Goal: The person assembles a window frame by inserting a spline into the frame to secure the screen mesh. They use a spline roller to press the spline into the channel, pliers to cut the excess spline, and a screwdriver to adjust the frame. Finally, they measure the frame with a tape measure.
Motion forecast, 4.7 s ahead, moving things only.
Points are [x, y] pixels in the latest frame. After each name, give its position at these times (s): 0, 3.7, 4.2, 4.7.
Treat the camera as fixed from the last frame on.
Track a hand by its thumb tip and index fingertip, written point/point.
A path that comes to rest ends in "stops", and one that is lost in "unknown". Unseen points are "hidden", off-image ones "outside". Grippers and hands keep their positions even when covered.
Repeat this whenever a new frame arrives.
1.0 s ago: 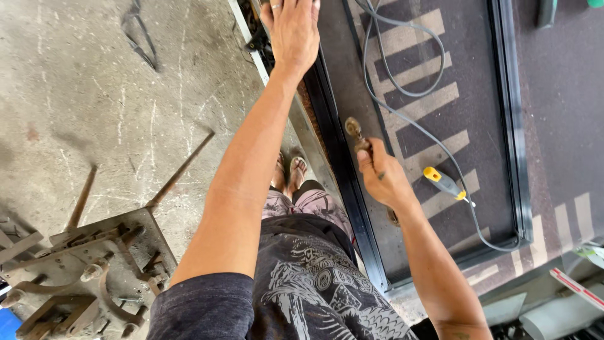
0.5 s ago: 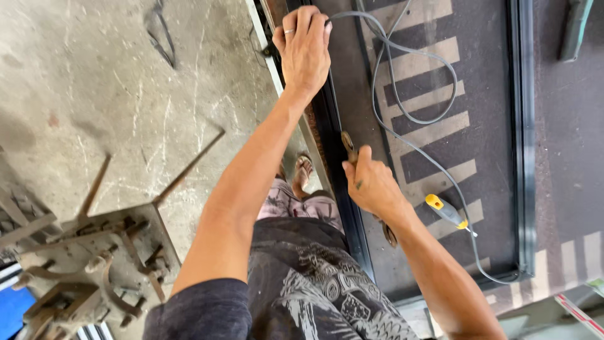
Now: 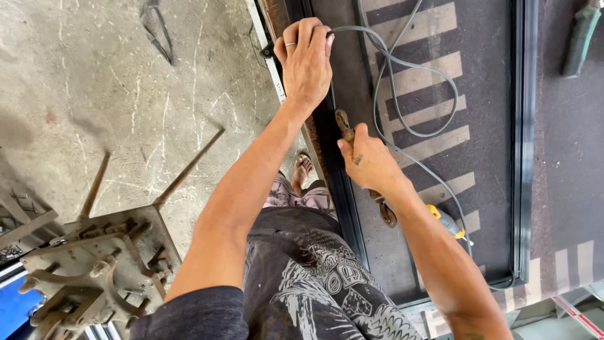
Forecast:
wooden-handled spline roller: [364, 167] [338, 39] [340, 59] [337, 33]
gray rubber spline cord: [382, 132] outside outside outside
left hand: [332, 37]/[329, 32] outside unknown
right hand: [346, 153]/[360, 151] outside [313, 34]/[334, 38] [312, 3]/[331, 8]

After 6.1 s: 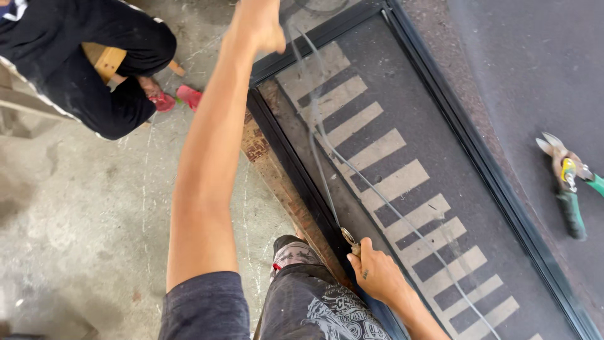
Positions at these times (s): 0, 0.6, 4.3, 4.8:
wooden-handled spline roller: [361, 255] [362, 254] [355, 255] [342, 230]
right hand: [352, 256]/[365, 252] [351, 254]/[366, 252] [341, 248]/[355, 244] [319, 209]/[334, 204]

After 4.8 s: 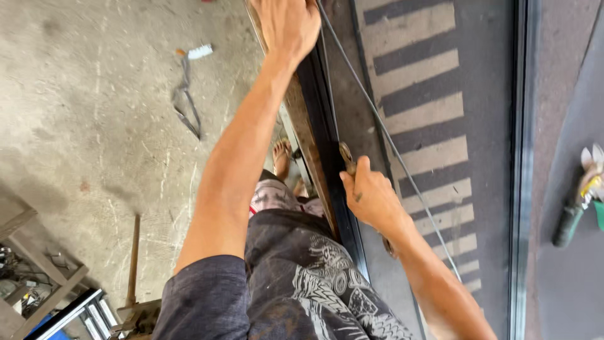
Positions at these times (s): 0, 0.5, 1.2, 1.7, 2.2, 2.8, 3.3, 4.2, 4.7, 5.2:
wooden-handled spline roller: [364, 195] [358, 140] [348, 104] [347, 98] [348, 97] [350, 89] [361, 135] [374, 198] [355, 133] [410, 220]
gray rubber spline cord: hidden [353, 64] [336, 28] [329, 22] [329, 21] [336, 30] [345, 52] [370, 93] [405, 193] [435, 234]
right hand: [345, 164]/[362, 162] [334, 121]/[353, 114] [325, 76]/[345, 81] [323, 62]/[342, 68] [317, 47]/[338, 45] [326, 65]/[346, 67] [330, 96]/[347, 101] [340, 152]/[355, 157] [343, 143]/[363, 128] [387, 254]/[416, 249]

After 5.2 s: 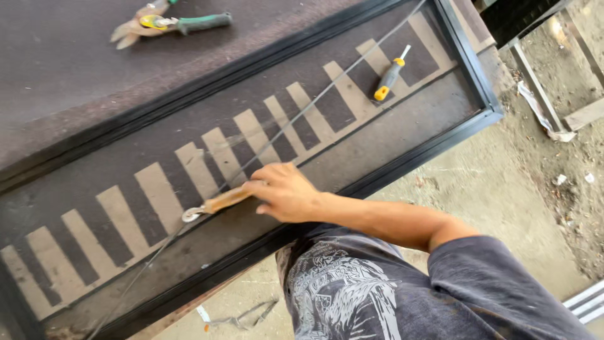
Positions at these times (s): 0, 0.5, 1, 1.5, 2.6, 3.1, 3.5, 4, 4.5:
wooden-handled spline roller: [226, 199] [236, 166] stops
gray rubber spline cord: [269, 144] [269, 144] [269, 144] [269, 144] [269, 144] [269, 144] [200, 189] [187, 189] [179, 195]
green-handled tin snips: [162, 23] [162, 23] [162, 23] [162, 23] [162, 23] [202, 119] [234, 195] [272, 286] outside
black window frame with screen mesh: [231, 161] [263, 130] [267, 127] [256, 129] [237, 117] stops
right hand: [269, 210]/[254, 188] [410, 90]/[427, 65] [420, 65]/[436, 42] [352, 150]/[344, 121] [273, 107]/[264, 95] unknown

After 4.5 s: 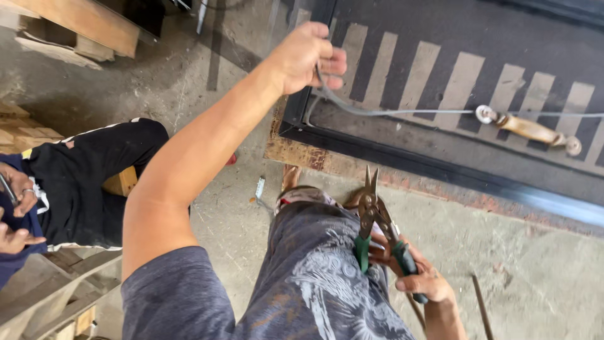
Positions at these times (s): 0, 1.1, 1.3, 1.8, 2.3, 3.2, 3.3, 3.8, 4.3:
gray rubber spline cord: [406, 111] [451, 37] [448, 36] [447, 25] [460, 24] stops
green-handled tin snips: [379, 227] [401, 133] [401, 82] [386, 19] [378, 19] [372, 163] [361, 163] [338, 153] [336, 157]
left hand: [330, 51]/[326, 30] outside outside outside outside [249, 94]/[232, 95] [276, 122]/[259, 120] [284, 119]/[281, 117] [283, 120]/[279, 118]
right hand: [404, 286]/[385, 253] [412, 182]/[383, 144] [425, 111]/[378, 98] [387, 41]/[376, 37] [371, 44]/[376, 21] [403, 188]/[365, 179] [394, 179]/[356, 179] [375, 165]/[330, 172] [359, 177]/[327, 170]

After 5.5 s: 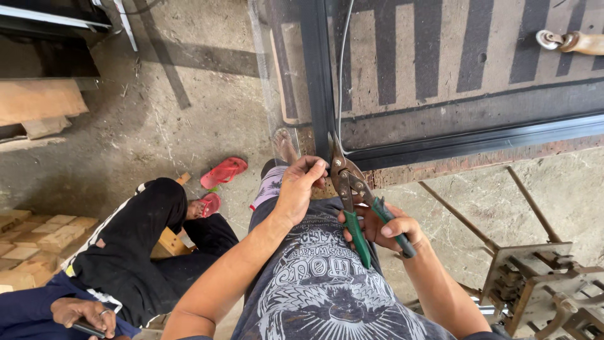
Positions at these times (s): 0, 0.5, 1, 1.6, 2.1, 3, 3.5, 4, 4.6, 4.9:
green-handled tin snips: [357, 196] [358, 189] [354, 182] [352, 155] [347, 144] [347, 130] [346, 112] [346, 97] [345, 63] [346, 54]
left hand: [320, 163]/[325, 166] [315, 166]/[319, 167] [315, 166]/[316, 167] [306, 168]/[306, 168] [303, 167]/[310, 171] [305, 170]/[307, 175] stops
right hand: [388, 232]/[346, 200] [391, 228]/[344, 194] [376, 223]/[340, 183] [380, 188]/[337, 157] [375, 180]/[335, 148] [365, 166]/[337, 131] [367, 148]/[336, 119] [367, 131]/[342, 103] [360, 91]/[337, 67] [366, 78]/[341, 58]

